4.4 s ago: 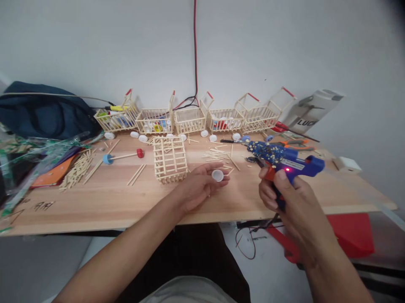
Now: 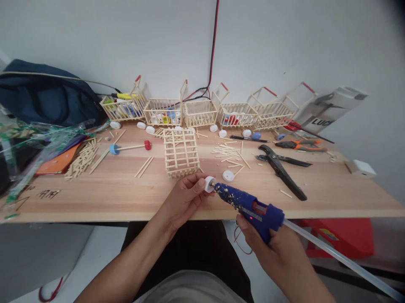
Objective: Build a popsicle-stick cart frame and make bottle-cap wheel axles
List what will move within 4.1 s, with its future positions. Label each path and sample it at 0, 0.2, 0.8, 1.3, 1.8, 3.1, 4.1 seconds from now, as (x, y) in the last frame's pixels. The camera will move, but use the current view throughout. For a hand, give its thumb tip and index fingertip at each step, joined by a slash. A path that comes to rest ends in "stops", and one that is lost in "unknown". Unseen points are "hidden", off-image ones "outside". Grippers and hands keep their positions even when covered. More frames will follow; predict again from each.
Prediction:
left hand: (209, 180)/(213, 178) (209, 180)/(213, 179) (209, 180)/(213, 180) (208, 180)/(213, 180) (209, 182)/(214, 183) (211, 186)/(209, 169) (216, 193)/(216, 178)
right hand: (241, 216)/(235, 210) (240, 218)/(237, 211) (241, 218)/(239, 214) (238, 221)/(238, 215) (242, 218)/(241, 218) unknown

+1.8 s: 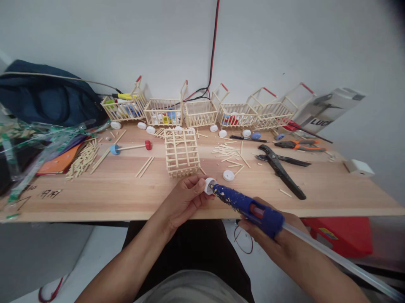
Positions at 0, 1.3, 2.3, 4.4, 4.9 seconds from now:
blue hot glue gun: (253, 210) hidden (256, 202) hidden hidden
white bottle cap: (209, 186) (210, 182) (213, 185) (217, 178) (214, 179)
left hand: (209, 181)/(215, 183) (212, 186)/(209, 169) (217, 192)/(217, 177) (213, 178)/(220, 174) (213, 180)/(217, 175)

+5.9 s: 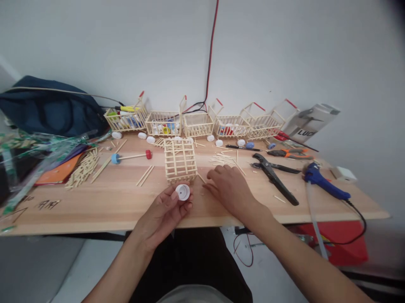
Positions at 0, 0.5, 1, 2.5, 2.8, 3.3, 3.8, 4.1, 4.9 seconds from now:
white bottle cap: (183, 192) (181, 192) (186, 196) (192, 201) (203, 208) (202, 207) (207, 211) stops
thin wooden stick: (205, 183) (220, 181) (205, 205) (206, 208) (208, 213) (209, 211) (214, 215) (212, 213) hidden
left hand: (181, 193)/(188, 185) (179, 193)/(187, 182) (183, 197)/(191, 187) (196, 207)/(195, 192) (207, 220)/(206, 203) (207, 214)/(206, 200) (211, 219)/(211, 205) (211, 218)/(212, 203) (211, 222)/(211, 206)
right hand: (208, 183)/(211, 180) (222, 185)/(222, 188) (214, 210)/(203, 207) (217, 215)/(204, 210) (208, 209)/(213, 232) (213, 214)/(207, 224) (208, 212)/(209, 228) (212, 212)/(211, 223) (208, 213)/(224, 230)

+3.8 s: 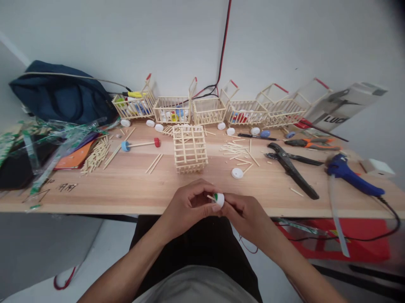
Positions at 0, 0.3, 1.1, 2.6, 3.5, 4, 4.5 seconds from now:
white bottle cap: (219, 199) (218, 197) (217, 199) (213, 190) (239, 188) (278, 205) (274, 230)
thin wooden stick: (225, 204) (223, 202) hidden (224, 198) (278, 194) (298, 181) (257, 199)
left hand: (223, 208)/(223, 194) (223, 207)/(223, 193) (223, 211)/(222, 195) (219, 199)/(218, 183) (227, 185)/(231, 179) (241, 179)/(237, 172) (236, 179)/(240, 167)
right hand: (218, 201)/(220, 217) (223, 201)/(222, 212) (219, 202)/(235, 219) (232, 207)/(228, 195) (264, 190)/(259, 192) (295, 174)/(288, 181) (249, 188)/(245, 200)

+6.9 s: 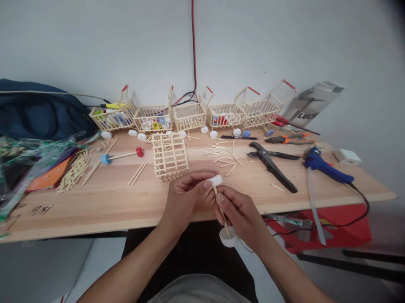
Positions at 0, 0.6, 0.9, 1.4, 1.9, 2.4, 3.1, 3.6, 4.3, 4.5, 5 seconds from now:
white bottle cap: (228, 237) (228, 236) (239, 238) (235, 233) (238, 232) (246, 230) (249, 236) (244, 233) (236, 229) (237, 231) (239, 236)
white bottle cap: (216, 180) (213, 179) (214, 180) (213, 179) (214, 179) (213, 177) (220, 181) (218, 189) (218, 189) (214, 192) (209, 196)
thin wooden stick: (221, 209) (220, 208) (226, 207) (219, 195) (224, 201) (229, 201) (234, 208) (231, 208) (226, 208) (225, 209) (222, 212)
left hand: (213, 182)/(213, 177) (211, 182)/(211, 177) (210, 181)/(213, 177) (211, 179)/(210, 181) (212, 178)/(212, 181) (211, 180)/(211, 176) (216, 187)/(219, 178) (220, 193)/(220, 181) (221, 200)/(218, 176) (217, 200)/(215, 184) (210, 202)/(210, 188)
right hand: (217, 193)/(210, 205) (213, 193)/(210, 204) (217, 189)/(213, 202) (216, 192)/(215, 204) (218, 191)/(213, 199) (219, 187)/(216, 193) (224, 189)/(220, 204) (222, 200)/(220, 211) (221, 199)/(225, 216) (219, 201)/(221, 212) (216, 204)/(226, 225)

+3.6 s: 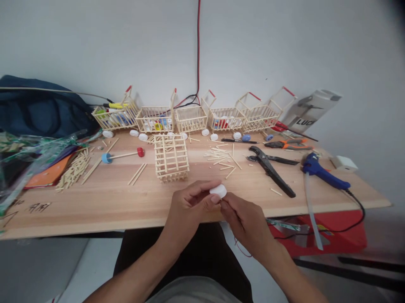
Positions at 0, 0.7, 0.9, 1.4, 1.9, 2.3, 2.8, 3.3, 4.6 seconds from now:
white bottle cap: (243, 236) (235, 231) (236, 233) (238, 238) (221, 215) (179, 182) (190, 185) (185, 195) (179, 198)
white bottle cap: (218, 191) (219, 191) (214, 194) (210, 198) (159, 197) (128, 192) (135, 196) hidden (115, 213)
thin wooden stick: (230, 210) (226, 210) (225, 211) (222, 214) (190, 205) (155, 186) (163, 190) (169, 199) hidden
left hand: (221, 195)/(221, 183) (221, 202)/(219, 178) (217, 202)/(216, 187) (210, 204)/(210, 190) (163, 202)/(163, 188) (131, 196)/(129, 183) (138, 200)/(136, 187) (158, 200)/(163, 194) (171, 201)/(176, 206)
right hand: (222, 202)/(219, 213) (221, 201)/(225, 218) (219, 203)/(221, 215) (216, 206)/(225, 227) (228, 182)/(209, 197) (195, 192)/(192, 172) (187, 192)/(188, 179) (185, 202)/(182, 186) (178, 206)/(178, 194)

